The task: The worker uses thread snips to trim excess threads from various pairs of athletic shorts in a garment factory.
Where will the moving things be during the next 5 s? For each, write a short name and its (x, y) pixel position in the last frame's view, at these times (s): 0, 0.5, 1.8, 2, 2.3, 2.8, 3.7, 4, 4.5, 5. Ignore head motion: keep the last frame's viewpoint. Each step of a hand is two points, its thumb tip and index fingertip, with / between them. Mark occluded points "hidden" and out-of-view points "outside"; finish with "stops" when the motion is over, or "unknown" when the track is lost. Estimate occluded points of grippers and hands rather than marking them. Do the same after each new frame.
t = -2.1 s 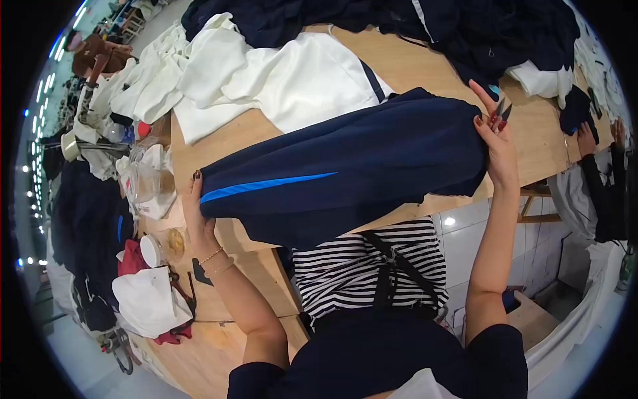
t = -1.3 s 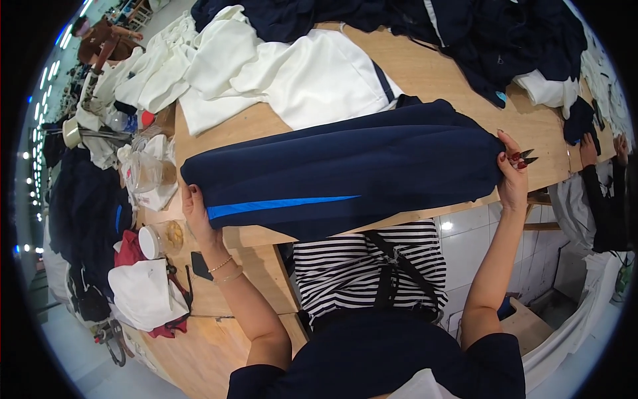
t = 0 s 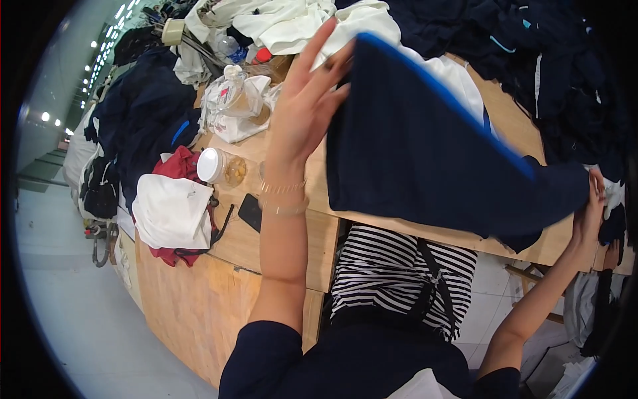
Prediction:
navy athletic shorts with blue stripe: (434, 160) (452, 170) (581, 156) (477, 152) (439, 152) (434, 154) (428, 147) (430, 147) (429, 146) (441, 159)
red-handled thread snips: (567, 216) (569, 204) hidden hidden (561, 221) (546, 208) (498, 176) (490, 175) (487, 173) (568, 224)
left hand: (335, 64)/(329, 25) (319, 151)/(325, 148) unknown
right hand: (590, 179)/(589, 170) (561, 194)/(556, 179) unknown

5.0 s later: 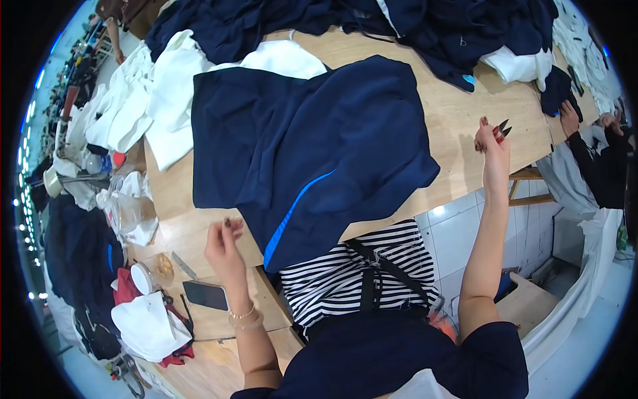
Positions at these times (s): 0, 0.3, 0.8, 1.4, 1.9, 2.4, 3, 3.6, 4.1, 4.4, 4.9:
navy athletic shorts with blue stripe: (314, 150) (317, 149) (336, 149) (324, 152) (307, 155) (307, 155) (300, 156) (295, 155) stops
red-handled thread snips: (500, 132) (450, 126) (518, 101) (486, 95) (444, 117) (386, 124) (373, 150) (366, 160) (375, 158) (364, 163) (362, 163)
left hand: (229, 222)/(237, 222) (272, 236)/(266, 235) (150, 245)/(150, 233) (185, 207)/(176, 197) (212, 196)/(203, 188) (346, 182)/(344, 166) (336, 169)/(337, 171) stops
right hand: (481, 121)/(480, 139) (438, 127)/(431, 132) (489, 95)/(483, 101) (462, 95)/(458, 97) (448, 115)/(447, 112) (370, 130)/(362, 138) (375, 153)/(378, 145) (369, 164)/(374, 156) (378, 163)/(384, 154) (366, 167)/(372, 158) (364, 167)/(369, 160)

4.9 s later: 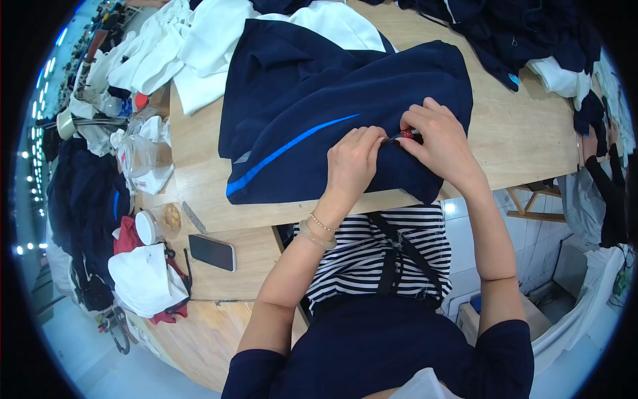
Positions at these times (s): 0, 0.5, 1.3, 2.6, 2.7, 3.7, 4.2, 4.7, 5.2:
navy athletic shorts with blue stripe: (339, 112) (330, 119) (325, 102) (353, 103) (353, 105) (349, 122) (327, 119) (319, 119) (332, 121)
red-handled thread snips: (404, 135) (477, 124) (356, 170) (518, 141) (517, 141) (513, 129) (433, 124) (413, 106) (490, 80)
left hand: (380, 138)/(380, 138) (235, 176)/(243, 172) (275, 142)/(288, 141) (299, 150)/(297, 147) (301, 152)/(300, 148) (211, 177)/(205, 167) (359, 142)/(354, 138) (315, 139)/(274, 128) (314, 168)/(304, 158)
right hand: (406, 140)/(412, 133) (466, 124)/(472, 133) (327, 161)/(319, 141) (494, 141)/(501, 141) (494, 140)/(501, 140) (496, 126)/(489, 117) (421, 136)/(394, 111) (406, 107)/(407, 90) (468, 70)/(465, 74)

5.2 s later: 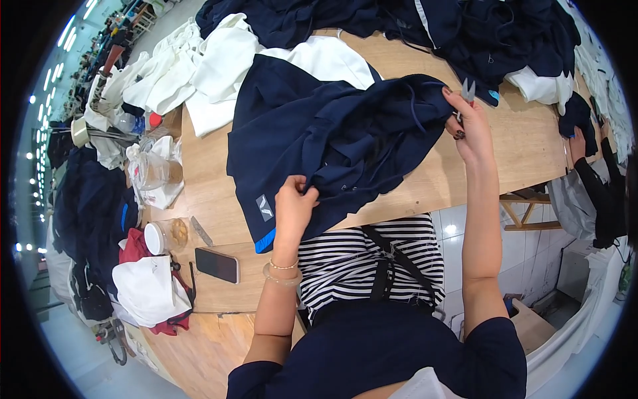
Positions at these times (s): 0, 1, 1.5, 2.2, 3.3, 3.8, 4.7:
navy athletic shorts with blue stripe: (329, 145) (321, 158) (319, 159) (322, 160) (319, 158) (322, 157) (276, 154)
red-handled thread snips: (467, 98) (461, 141) (451, 149) (441, 149) (448, 154) (443, 161) (347, 170)
left hand: (313, 187)/(304, 178) (251, 173)/(264, 165) (259, 173)/(272, 166) (260, 173)/(273, 165) (250, 175)/(264, 164) (255, 176)/(266, 164) (272, 200)/(289, 190)
right hand: (446, 92)/(444, 95) (459, 130)/(453, 123) (446, 138)/(439, 135) (431, 151)/(426, 141) (448, 140)/(431, 123) (441, 141)/(433, 145) (331, 189)/(307, 141)

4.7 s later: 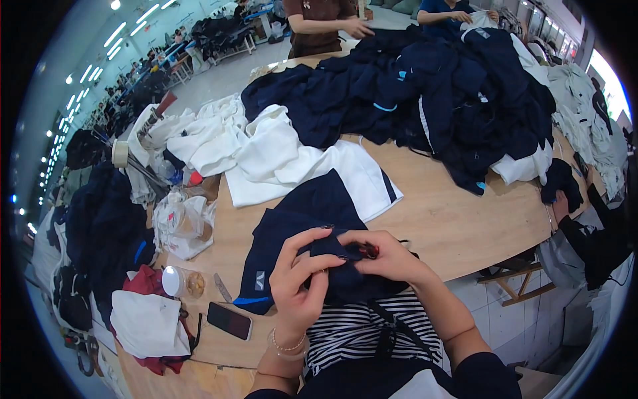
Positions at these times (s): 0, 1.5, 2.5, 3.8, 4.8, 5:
navy athletic shorts with blue stripe: hidden hidden (407, 127) (350, 236) (342, 236) (342, 236)
red-handled thread snips: (366, 249) (357, 81) outside (444, 236) (424, 253) (428, 255)
left hand: (316, 263)/(332, 256) (337, 269)/(325, 248) (388, 221)/(386, 202) (392, 252)/(395, 246) (390, 250)/(391, 247) (395, 252)/(396, 249)
right hand: (353, 263)/(339, 227) (349, 75)/(348, 68) outside (431, 231)/(432, 215) (424, 259)/(437, 254) (425, 260)/(438, 256)

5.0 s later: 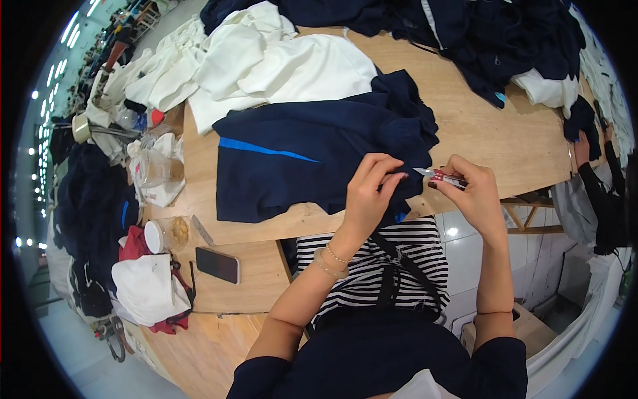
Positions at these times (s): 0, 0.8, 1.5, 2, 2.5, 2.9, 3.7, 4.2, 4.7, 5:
navy athletic shorts with blue stripe: (324, 150) (324, 150) (321, 149) (320, 149) (327, 153) (327, 154) (332, 148) (333, 153) (339, 152) (338, 150)
red-handled thread snips: (439, 177) (423, 170) (420, 170) (417, 166) (487, 142) (417, 124) (521, 103) (473, 98) (481, 123) (493, 107)
left hand: (396, 169)/(396, 165) (390, 165)/(394, 163) (388, 164)/(393, 163) (387, 162)/(393, 161) (225, 139)/(225, 139) (225, 124)/(222, 133) (165, 164)/(168, 160) (203, 144)/(209, 142) (230, 165)/(239, 163) (215, 159)/(221, 157)
right hand: (435, 183)/(452, 179) (423, 178)/(436, 169) (422, 178)/(436, 168) (417, 173)/(430, 164) (475, 148)/(469, 145) (401, 134)/(416, 137) (508, 102)/(506, 101) (463, 95)/(462, 97) (476, 123)/(464, 124) (482, 115)/(480, 111)

